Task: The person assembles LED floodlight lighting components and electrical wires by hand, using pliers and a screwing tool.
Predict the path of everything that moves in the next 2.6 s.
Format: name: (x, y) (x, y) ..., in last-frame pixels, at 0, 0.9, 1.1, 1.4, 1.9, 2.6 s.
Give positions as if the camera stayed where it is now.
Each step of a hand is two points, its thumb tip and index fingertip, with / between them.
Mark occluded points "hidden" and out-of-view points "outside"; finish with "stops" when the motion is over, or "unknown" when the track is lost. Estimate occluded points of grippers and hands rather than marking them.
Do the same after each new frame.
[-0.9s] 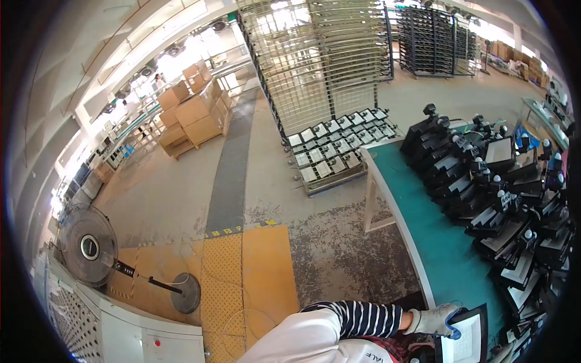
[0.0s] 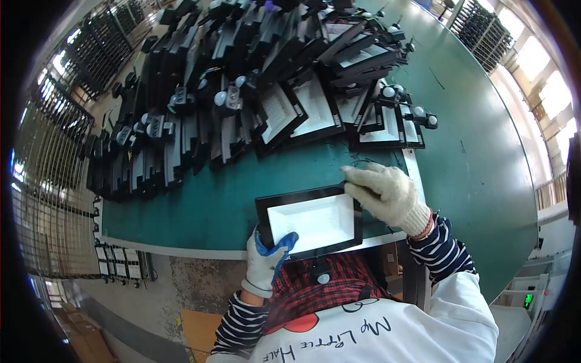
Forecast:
black LED floodlight with motion sensor and cable: (310, 223) (296, 200) (303, 206) (371, 285) (358, 249) (356, 226)
left hand: (290, 243)/(275, 218) (262, 226)/(252, 215) (276, 249)/(264, 223) (335, 307)/(341, 300) (320, 254)/(336, 251) (363, 217)/(364, 187)
right hand: (351, 190)/(350, 172) (395, 183)/(384, 175) (378, 207)/(362, 217) (352, 197)/(335, 204) (345, 197)/(326, 173) (377, 178)/(371, 171)

